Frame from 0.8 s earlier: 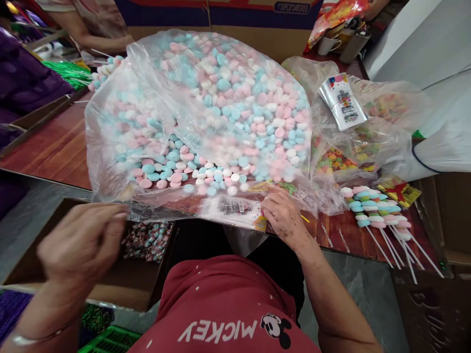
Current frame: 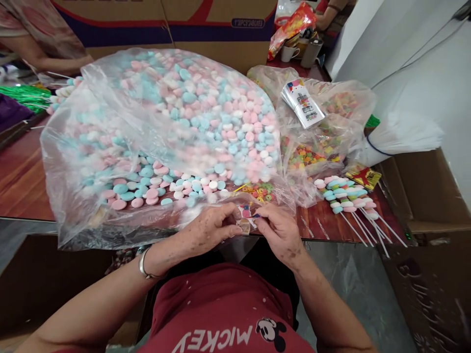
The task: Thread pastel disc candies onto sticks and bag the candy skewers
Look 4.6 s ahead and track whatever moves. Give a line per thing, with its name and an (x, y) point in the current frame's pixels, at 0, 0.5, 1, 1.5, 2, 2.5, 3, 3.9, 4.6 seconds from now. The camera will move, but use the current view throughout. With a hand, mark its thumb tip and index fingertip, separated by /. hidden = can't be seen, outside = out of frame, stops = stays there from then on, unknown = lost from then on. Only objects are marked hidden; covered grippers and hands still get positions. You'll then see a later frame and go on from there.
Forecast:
clear printed candy sleeve: (241, 217) (242, 220) (238, 222) (232, 230) (227, 224) (218, 225) (214, 224) (222, 223) (219, 217)
pastel candy skewer: hidden hidden hidden (369, 212) (300, 207) (266, 210) (268, 210) (248, 208) (236, 204)
left hand: (242, 226)/(237, 231) (241, 224)/(236, 232) (240, 224)/(238, 235) (240, 231)/(237, 240) (227, 219)/(226, 225) (218, 219)/(215, 228) (213, 220)/(212, 225) (227, 201)/(227, 202) (223, 196)/(223, 198)
right hand: (257, 218)/(251, 218) (256, 220)/(260, 235) (251, 231)/(260, 205) (363, 222)/(356, 223) (341, 223)/(333, 213) (306, 216)/(298, 211) (308, 213)/(297, 209) (286, 221)/(276, 214) (271, 222)/(261, 214)

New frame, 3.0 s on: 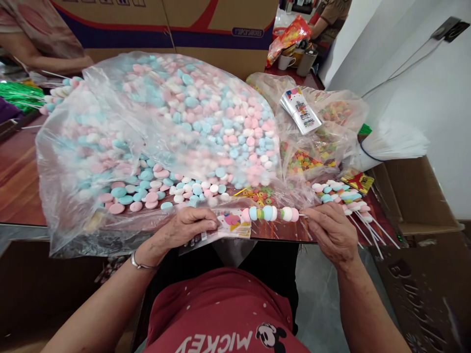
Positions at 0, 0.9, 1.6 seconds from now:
pastel candy skewer: (269, 214) (250, 212) (238, 208)
left hand: (216, 224)/(214, 229) (230, 205)/(230, 206) (226, 200)/(225, 202)
right hand: (308, 217)/(297, 213) (288, 224)/(278, 218) (273, 226)/(263, 218)

